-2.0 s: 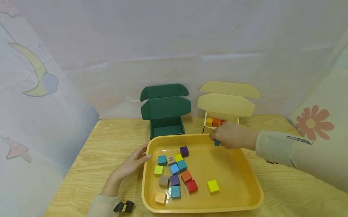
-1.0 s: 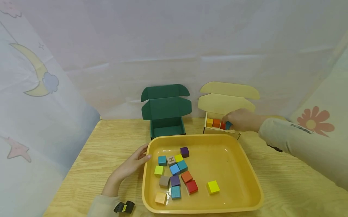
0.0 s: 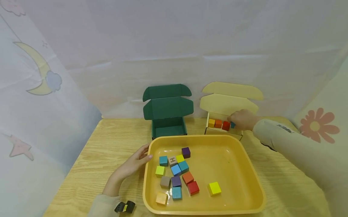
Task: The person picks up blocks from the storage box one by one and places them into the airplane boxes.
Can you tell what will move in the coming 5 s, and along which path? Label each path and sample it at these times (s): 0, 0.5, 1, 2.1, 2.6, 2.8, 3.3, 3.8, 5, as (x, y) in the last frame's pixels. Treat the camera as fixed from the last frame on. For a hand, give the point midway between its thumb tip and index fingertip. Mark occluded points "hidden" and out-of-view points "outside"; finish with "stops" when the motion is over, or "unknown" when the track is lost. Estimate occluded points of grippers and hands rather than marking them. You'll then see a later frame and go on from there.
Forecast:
right hand: (237, 126) (237, 127) (237, 126) (236, 126) (236, 126) (236, 125) (231, 119) (223, 121) (197, 137)

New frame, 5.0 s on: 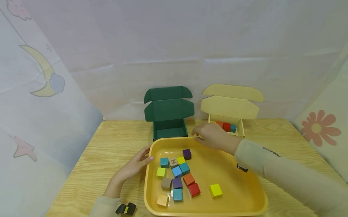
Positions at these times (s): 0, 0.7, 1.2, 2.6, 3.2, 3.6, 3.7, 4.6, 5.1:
dark purple wooden block: (187, 154) (187, 154) (187, 155) (186, 154) (193, 152) (200, 147) (203, 145) (213, 127) hidden
right hand: (198, 139) (191, 150) (190, 155) (188, 156) (196, 153) (203, 149) (205, 148) (214, 129) unknown

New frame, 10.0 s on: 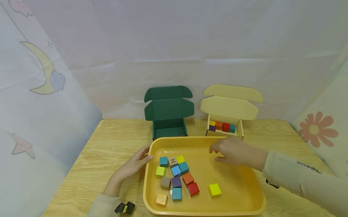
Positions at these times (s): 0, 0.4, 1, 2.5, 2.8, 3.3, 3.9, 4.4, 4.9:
yellow wooden block: (215, 190) (215, 190) (215, 190) (211, 189) (211, 185) (211, 171) (212, 152) (214, 138) (217, 128)
right hand: (217, 158) (217, 168) (216, 185) (216, 193) (215, 188) (214, 173) (215, 154) (217, 139) (221, 129)

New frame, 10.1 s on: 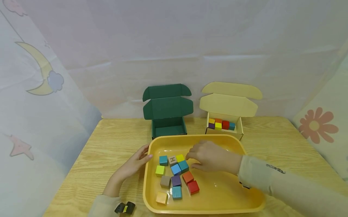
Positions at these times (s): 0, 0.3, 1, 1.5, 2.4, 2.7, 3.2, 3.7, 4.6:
orange wooden block: (188, 177) (188, 177) (188, 177) (186, 178) (186, 180) (186, 179) (192, 175) (201, 168) (216, 153)
right hand: (193, 165) (189, 176) (187, 178) (185, 178) (187, 182) (187, 181) (195, 177) (205, 169) (220, 156)

